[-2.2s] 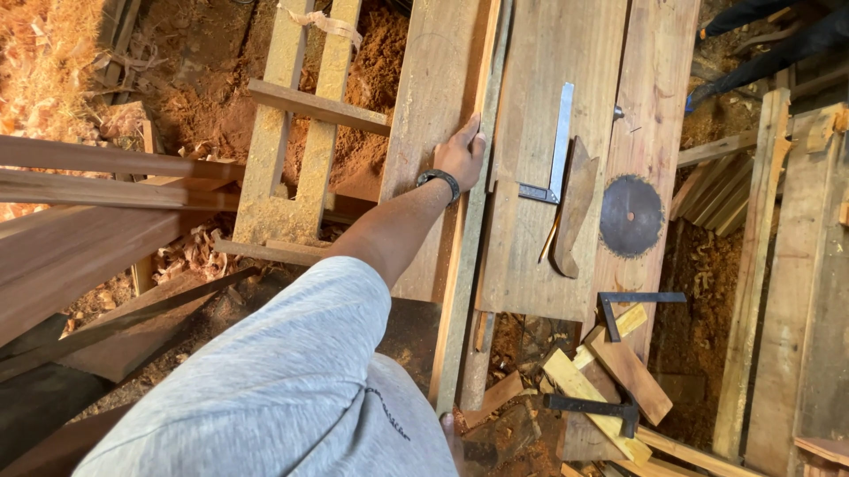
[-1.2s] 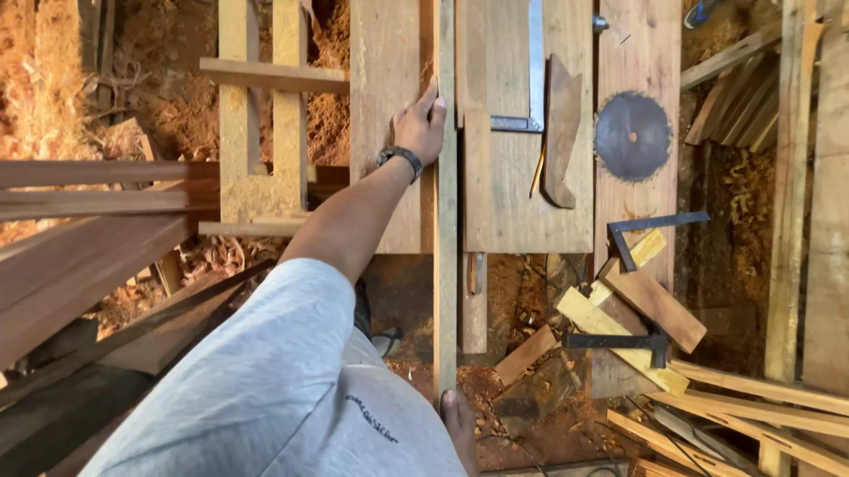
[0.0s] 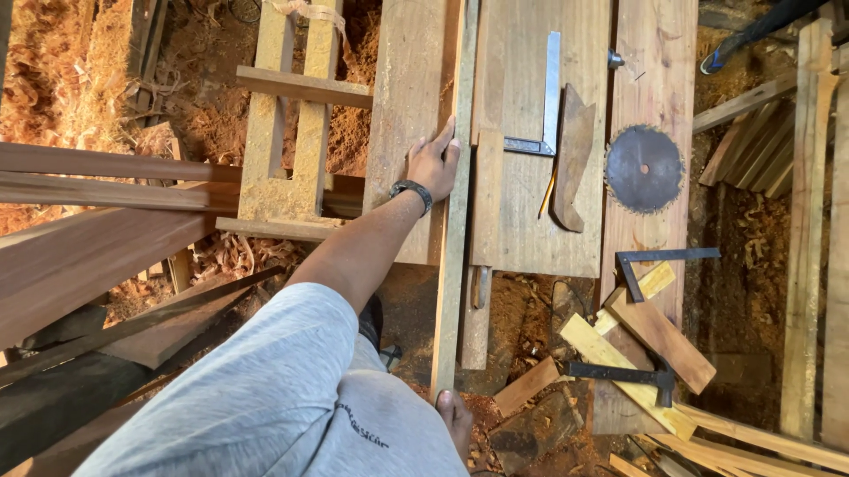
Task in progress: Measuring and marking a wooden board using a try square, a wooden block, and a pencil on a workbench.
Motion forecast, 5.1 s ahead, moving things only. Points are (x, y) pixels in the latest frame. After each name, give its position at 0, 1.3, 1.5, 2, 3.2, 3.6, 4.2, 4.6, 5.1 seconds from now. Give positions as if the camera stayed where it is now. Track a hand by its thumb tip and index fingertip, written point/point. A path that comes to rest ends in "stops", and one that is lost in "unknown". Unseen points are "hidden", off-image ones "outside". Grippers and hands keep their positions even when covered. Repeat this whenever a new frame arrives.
long narrow wooden strip: (456, 199) (457, 204) (454, 208) (458, 200) (460, 178) (459, 172) (459, 175) (455, 209) (452, 196)
left hand: (453, 140)/(452, 117) (458, 124)/(455, 102) (456, 123)/(456, 101) (458, 120)/(457, 99) (460, 103)/(458, 82) (459, 97)/(457, 77) (458, 91)/(457, 72) (452, 155)/(452, 131) (452, 154)/(454, 131)
right hand: (446, 392)/(440, 419) (444, 377)/(441, 380) (442, 424)/(455, 377) (431, 428)/(453, 379) (470, 406)/(452, 362) (453, 394)/(453, 353) (458, 378)/(453, 343) (469, 385)/(447, 359) (426, 388)/(442, 354)

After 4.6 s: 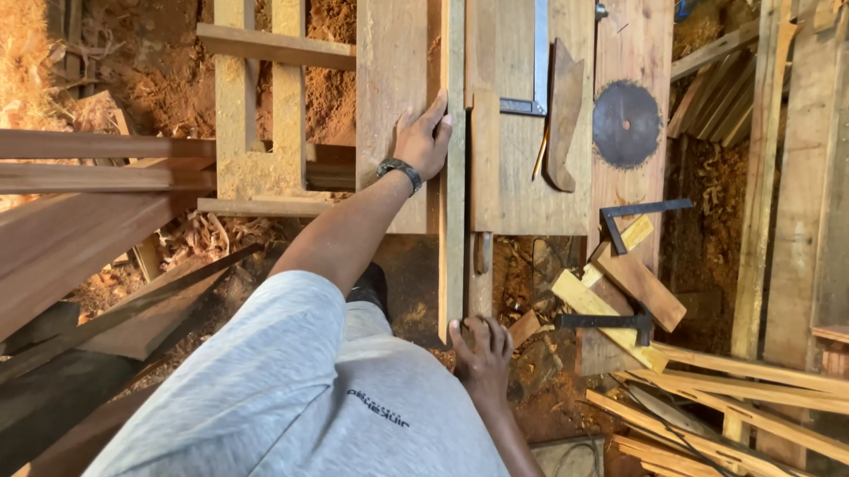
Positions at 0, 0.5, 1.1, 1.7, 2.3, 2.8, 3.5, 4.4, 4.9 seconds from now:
long narrow wooden strip: (452, 172) (451, 159) (453, 143) (452, 134) (453, 123) (453, 115) (454, 106) (456, 96) (455, 92)
left hand: (446, 115)/(444, 89) (447, 114)/(445, 90) (447, 103)/(446, 81) (447, 94)/(446, 71) (448, 83)/(446, 61) (448, 78)/(445, 55) (447, 69)/(446, 47) (449, 59)/(445, 36) (448, 53)/(445, 32)
right hand: (474, 344)/(453, 321) (438, 351)/(452, 318) (433, 351)/(451, 306) (432, 339)/(451, 296) (432, 330)/(453, 285) (434, 319)/(452, 278) (434, 310)/(453, 271) (433, 300)/(453, 260) (432, 298)/(453, 253)

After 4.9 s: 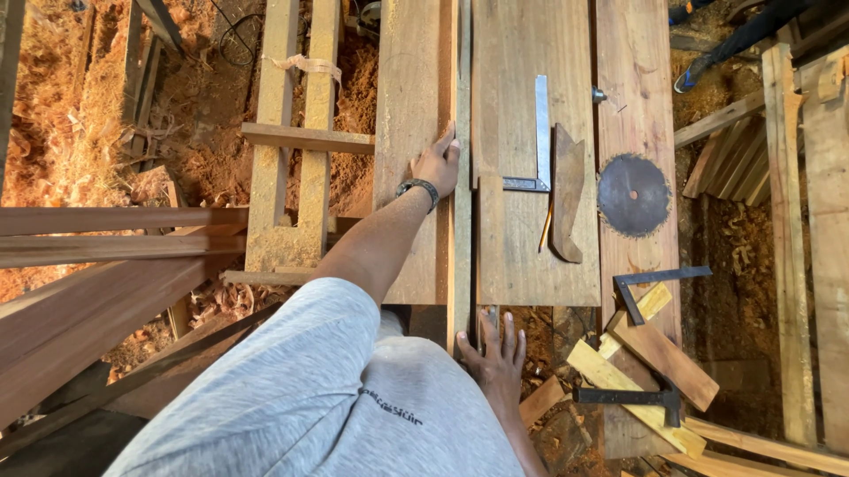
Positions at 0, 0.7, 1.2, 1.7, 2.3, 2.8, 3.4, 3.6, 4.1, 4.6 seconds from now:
long narrow wooden strip: (460, 178) (461, 173) (462, 186) (463, 181) (462, 177) (463, 173) (463, 169) (462, 165) (464, 156) (464, 147)
left hand: (455, 143)/(453, 124) (455, 140)/(453, 123) (458, 204)/(451, 178) (457, 196)/(451, 170) (457, 190)/(451, 164) (457, 186)/(451, 159) (457, 178)/(451, 151) (457, 176)/(451, 149) (457, 168)/(451, 142) (457, 161)/(452, 136)
right hand: (438, 373)/(458, 329) (484, 354)/(461, 328) (472, 367)/(457, 329) (469, 362)/(458, 324) (469, 354)/(457, 317) (471, 349)/(457, 312) (473, 340)/(458, 304) (472, 337)/(459, 301) (478, 331)/(459, 295) (476, 323)/(459, 286)

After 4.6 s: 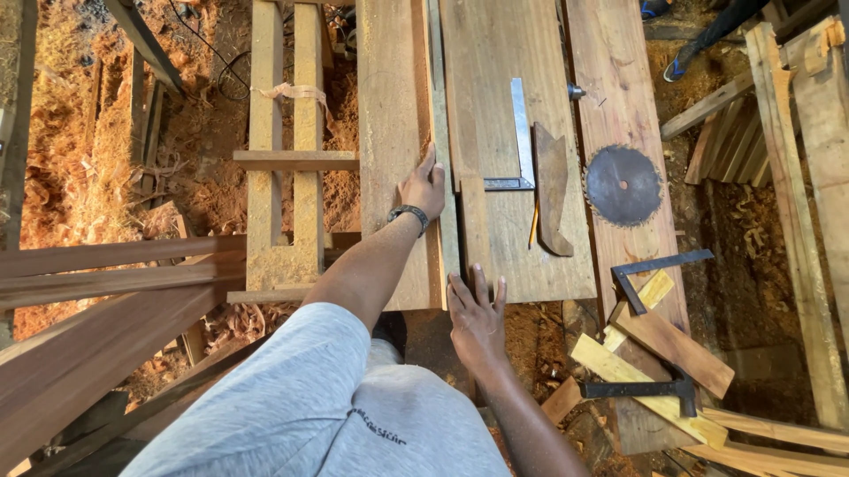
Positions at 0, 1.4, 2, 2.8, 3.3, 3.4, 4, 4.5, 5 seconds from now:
long narrow wooden strip: (442, 154) (443, 148) (443, 155) (444, 152) (444, 147) (443, 146) (443, 138) (443, 135) (444, 126)
left hand: (439, 168)/(432, 144) (445, 224)/(439, 198) (444, 218)/(441, 193) (443, 208)/(440, 183) (444, 203)/(440, 177) (443, 203)/(440, 177) (443, 197)/(440, 172) (442, 192)/(438, 167) (443, 184)/(440, 161)
right hand: (468, 323)/(449, 288) (464, 314)/(449, 281) (464, 303)/(450, 275) (464, 292)/(448, 268) (465, 287)/(447, 264) (464, 285)/(446, 263) (461, 276)/(446, 257) (464, 273)/(446, 254) (459, 263)/(445, 245)

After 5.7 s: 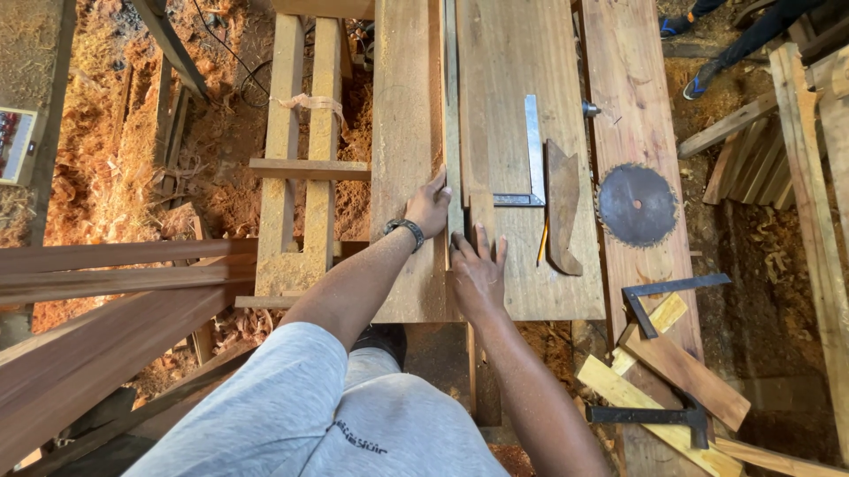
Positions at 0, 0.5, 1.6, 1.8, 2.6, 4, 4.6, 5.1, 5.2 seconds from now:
long narrow wooden strip: (451, 134) (451, 129) (450, 115) (450, 116) (445, 118) (426, 176) (428, 158) stops
curved wooden push stick: (562, 207) (562, 207) (562, 207) (562, 207) (560, 219) (458, 287) (461, 275) stops
yellow pencil: (543, 244) (543, 244) (543, 244) (543, 244) (519, 255) (451, 253) stops
left hand: (449, 191)/(447, 168) (448, 185)/(446, 162) (448, 175)/(445, 153) (450, 188)/(447, 161) (443, 256)/(444, 195) (441, 261)/(440, 201) (447, 254)/(442, 194) (450, 249)/(443, 187) (450, 248)/(443, 186)
right hand: (465, 268)/(450, 250) (463, 260)/(449, 244) (464, 250)/(448, 233) (456, 255)/(450, 233) (545, 281)/(557, 266) (474, 322)/(475, 294) (484, 310)/(487, 288) (485, 302)/(489, 280) (486, 299)/(490, 277)

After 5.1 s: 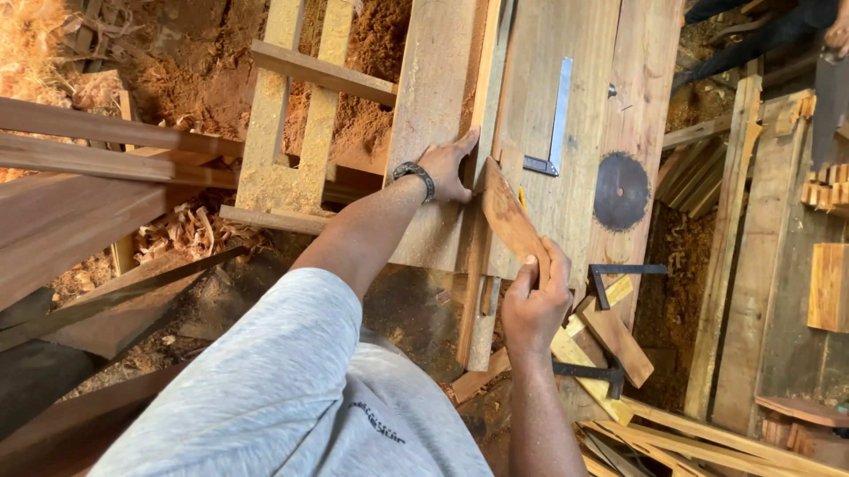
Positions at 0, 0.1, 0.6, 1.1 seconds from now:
right hand: (537, 260)/(545, 239) (539, 257)/(546, 237) (538, 250)/(546, 231) (539, 241)/(547, 220)

